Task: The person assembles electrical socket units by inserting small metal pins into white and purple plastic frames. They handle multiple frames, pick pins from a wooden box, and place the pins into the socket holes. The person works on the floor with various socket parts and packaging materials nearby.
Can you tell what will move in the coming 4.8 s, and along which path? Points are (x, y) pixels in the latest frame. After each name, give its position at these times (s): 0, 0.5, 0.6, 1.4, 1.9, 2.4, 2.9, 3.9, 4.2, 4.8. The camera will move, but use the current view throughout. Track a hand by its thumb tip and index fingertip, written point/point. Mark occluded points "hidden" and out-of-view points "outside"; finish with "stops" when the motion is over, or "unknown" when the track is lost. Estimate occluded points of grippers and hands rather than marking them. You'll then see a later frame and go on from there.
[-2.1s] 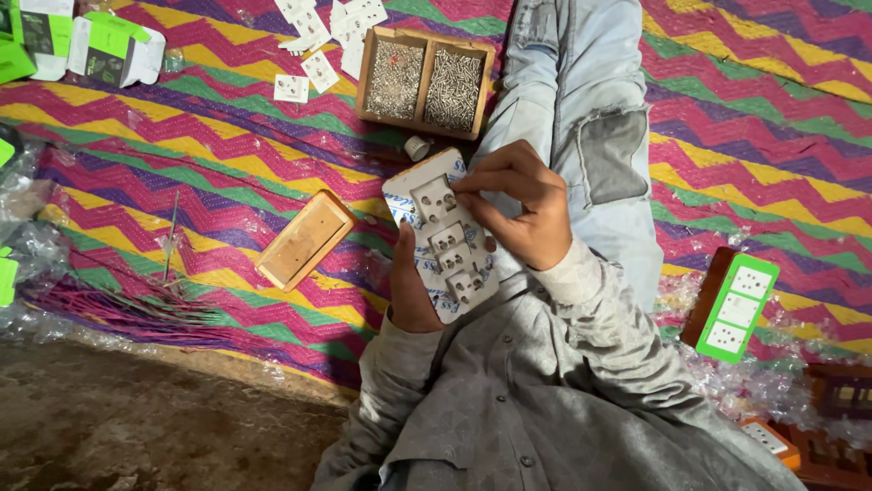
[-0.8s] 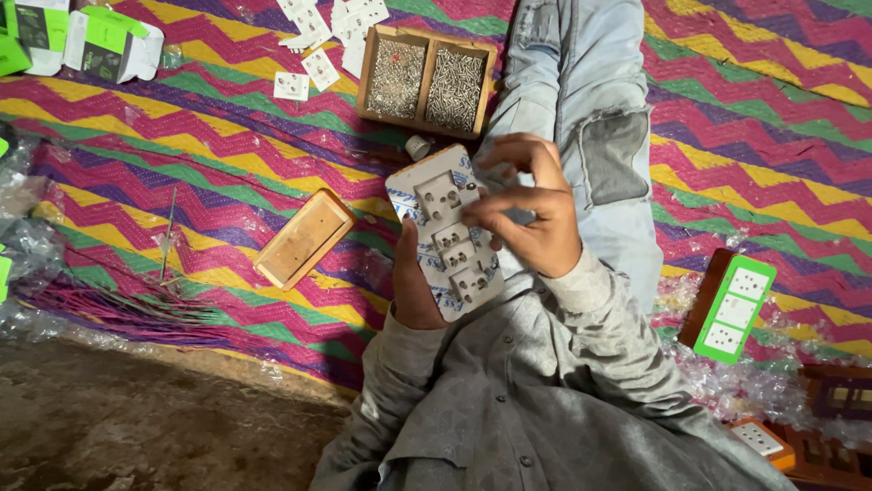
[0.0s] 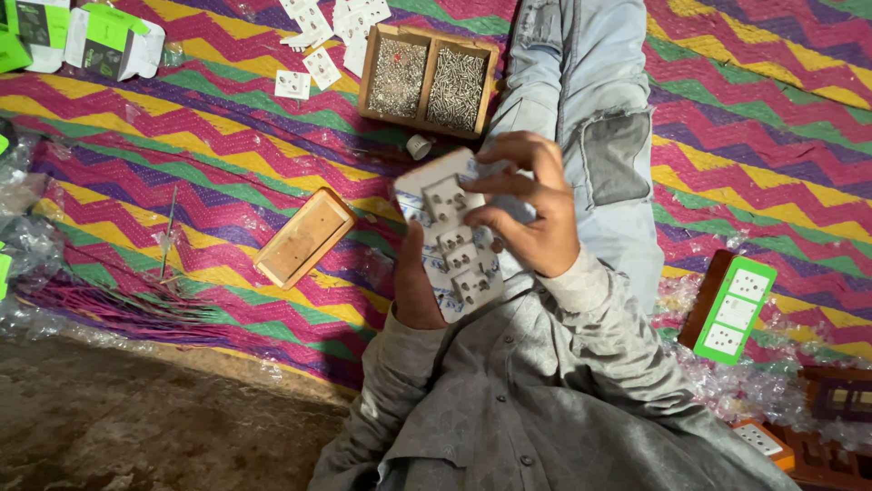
white socket faceplate: (450, 235) (463, 240) (466, 240) (482, 209) (506, 232) (515, 243) (512, 247) (495, 254) (474, 251) (389, 246)
left hand: (410, 224)/(463, 203) (414, 226)/(471, 206) (415, 226)/(471, 206) (454, 232)/(442, 172) (473, 226)/(468, 200) (485, 235)/(478, 219) (482, 234)/(475, 216) (485, 230)/(471, 209) (467, 224)/(463, 213) (375, 218)/(369, 205)
right hand: (470, 220)/(473, 189) (468, 217)/(485, 194) (467, 216)/(483, 186) (511, 204)/(508, 168) (530, 228)/(532, 186) (539, 234)/(544, 207) (536, 239)/(544, 212) (522, 243)/(527, 221) (496, 239)/(496, 210) (432, 108)/(430, 93)

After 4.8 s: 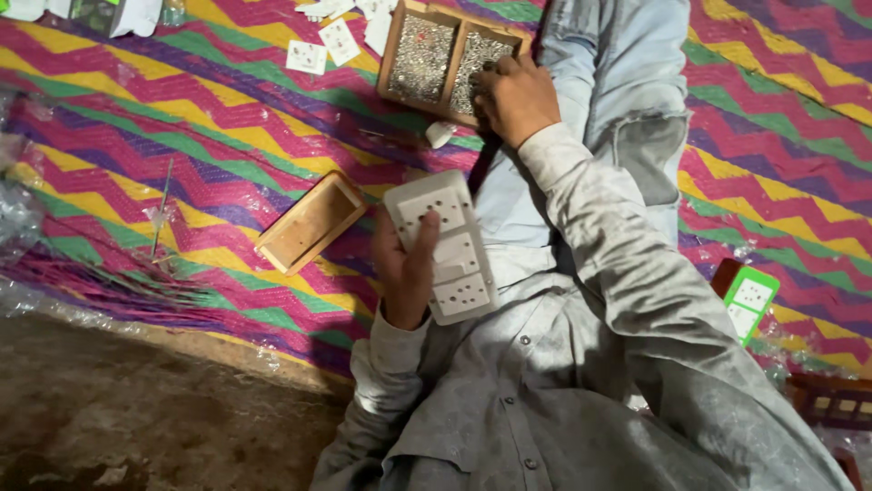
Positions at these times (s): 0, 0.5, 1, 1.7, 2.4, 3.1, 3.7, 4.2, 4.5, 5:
white socket faceplate: (443, 247) (443, 248) (450, 250) (505, 258) (515, 236) (511, 256) (501, 249) (532, 225) (529, 219) (532, 263)
left hand: (430, 217)/(422, 201) (441, 218)/(423, 194) (448, 221)/(431, 197) (511, 233)/(491, 210) (525, 232)/(502, 204) (518, 234)/(495, 208) (497, 215)/(472, 192) (568, 250)/(537, 187) (552, 246)/(530, 186) (521, 261)/(546, 215)
right hand: (481, 98)/(480, 82) (473, 94)/(477, 93) (510, 87)/(506, 84) (539, 225)/(546, 223) (542, 220)/(554, 217) (535, 224)/(541, 221) (538, 241)/(536, 241) (550, 241)/(554, 231) (556, 238)/(547, 222) (579, 194)/(579, 189)

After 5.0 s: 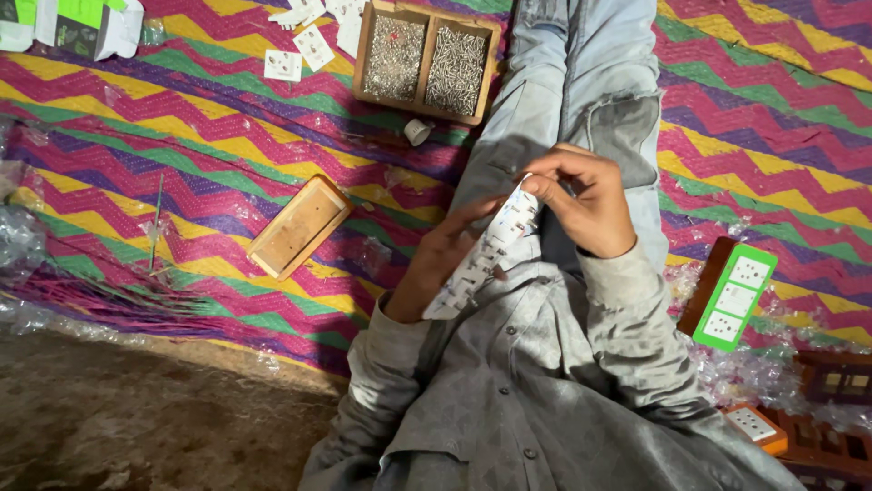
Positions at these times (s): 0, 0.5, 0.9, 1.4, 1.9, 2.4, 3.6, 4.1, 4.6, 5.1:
white socket faceplate: (484, 250) (414, 160) (388, 192) (282, 196) (281, 197) (291, 184) (394, 172) stops
left hand: (471, 248)/(495, 202) (370, 224)/(442, 181) (353, 239)/(385, 190) (263, 253)/(306, 179) (263, 241)/(273, 199) (307, 227)/(285, 200) (361, 215)/(411, 173) (354, 216)/(405, 172) (348, 212)/(402, 165) (354, 213)/(408, 162)
right hand: (524, 179)/(525, 174) (507, 205)/(501, 204) (463, 225)/(465, 218) (406, 98)/(399, 90) (374, 75)/(377, 71) (365, 57)/(370, 56) (466, 222)/(460, 208) (464, 228)/(454, 213) (473, 232)/(460, 210) (490, 223)/(472, 225)

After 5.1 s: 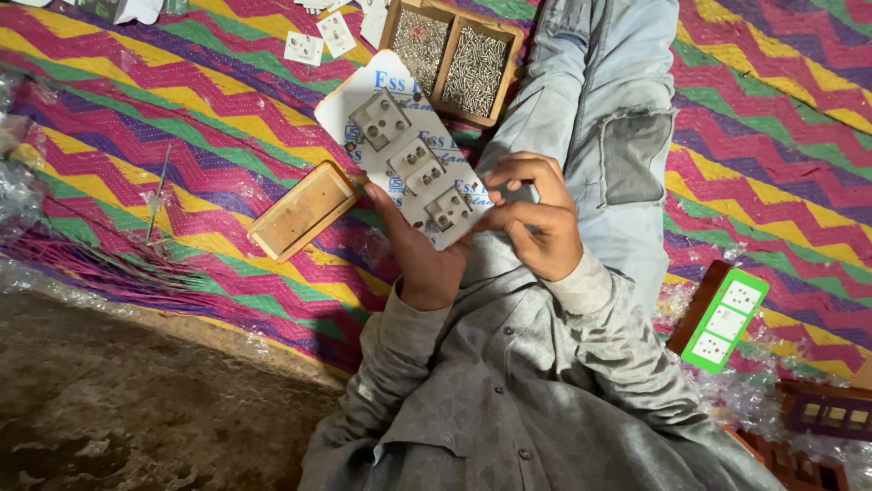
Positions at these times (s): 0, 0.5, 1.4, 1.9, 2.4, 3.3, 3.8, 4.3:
white socket faceplate: (403, 150) (407, 147) (416, 146) (494, 182) (496, 174) (453, 175) (460, 193) (381, 188)
left hand: (365, 191)/(422, 149) (367, 193)/(417, 149) (382, 193)/(421, 155) (487, 225)/(422, 191) (482, 207)/(421, 161) (445, 206)/(435, 199) (452, 206)/(444, 158) (365, 224)/(342, 172)
right hand: (497, 214)/(480, 213) (494, 215)/(487, 201) (495, 214)/(489, 200) (538, 215)/(528, 145) (537, 186)/(524, 153) (445, 234)/(472, 148) (475, 224)/(463, 159) (456, 229)/(457, 157)

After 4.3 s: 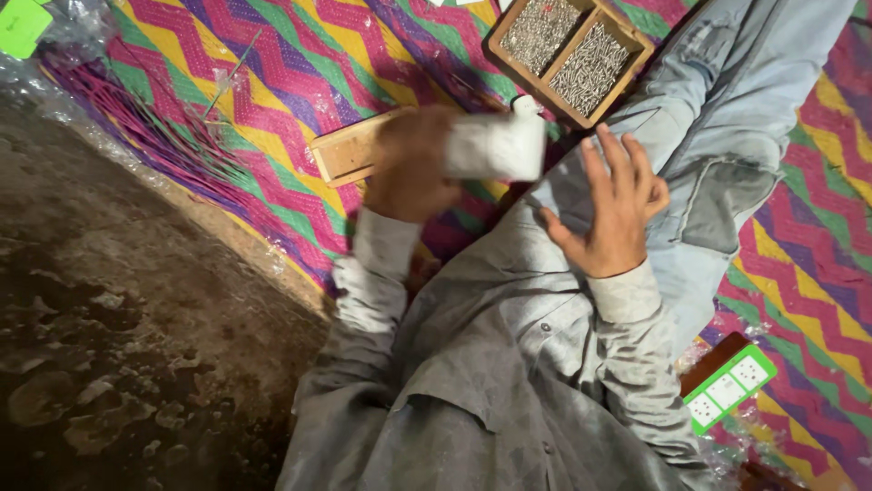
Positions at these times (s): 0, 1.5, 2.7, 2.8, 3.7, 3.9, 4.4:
white socket faceplate: (484, 147) (372, 139) (385, 137) (389, 140) (607, 221) (757, 307) (862, 441)
wooden socket back box: (357, 150) hidden hidden hidden hidden hidden (760, 389)
left hand: (451, 177)/(454, 117) (364, 174)/(347, 120) (373, 170)/(365, 123) (378, 168)/(370, 125) (529, 236)/(592, 167) (640, 291)/(713, 245) (629, 298)/(631, 284)
right hand: (543, 215)/(585, 142) (532, 213)/(576, 136) (543, 219)/(576, 145) (546, 218)/(578, 146) (604, 219)/(633, 180) (653, 305)/(722, 256) (780, 402)/(830, 434)

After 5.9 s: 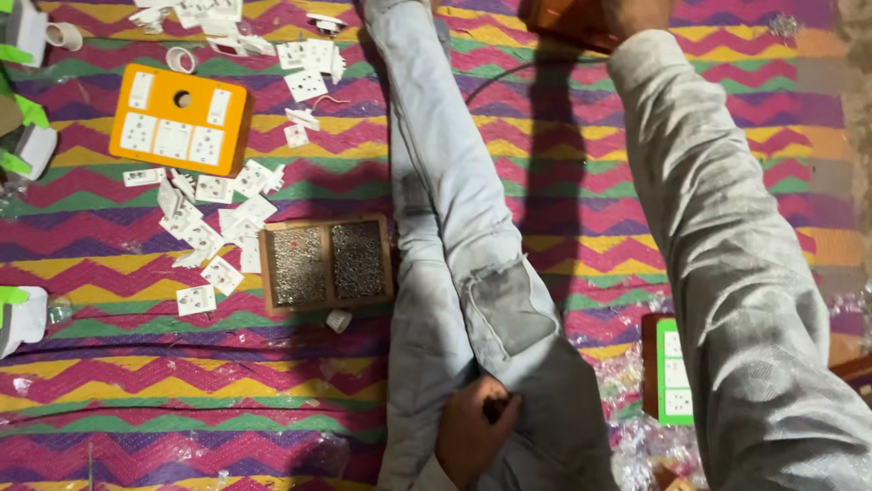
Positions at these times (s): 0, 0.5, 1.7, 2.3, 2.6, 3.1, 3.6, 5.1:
purple faceplate frame: hidden (638, 74) outside (477, 482) outside outside (478, 484) outside
wooden socket back box: hidden (595, 70) (468, 461) (474, 465) (475, 483) (474, 487) (474, 476) outside
left hand: (517, 398)/(501, 405) (520, 445)/(504, 444) outside/(422, 419) outside/(411, 425) outside/(420, 436) outside/(412, 438) outside/(412, 432) outside

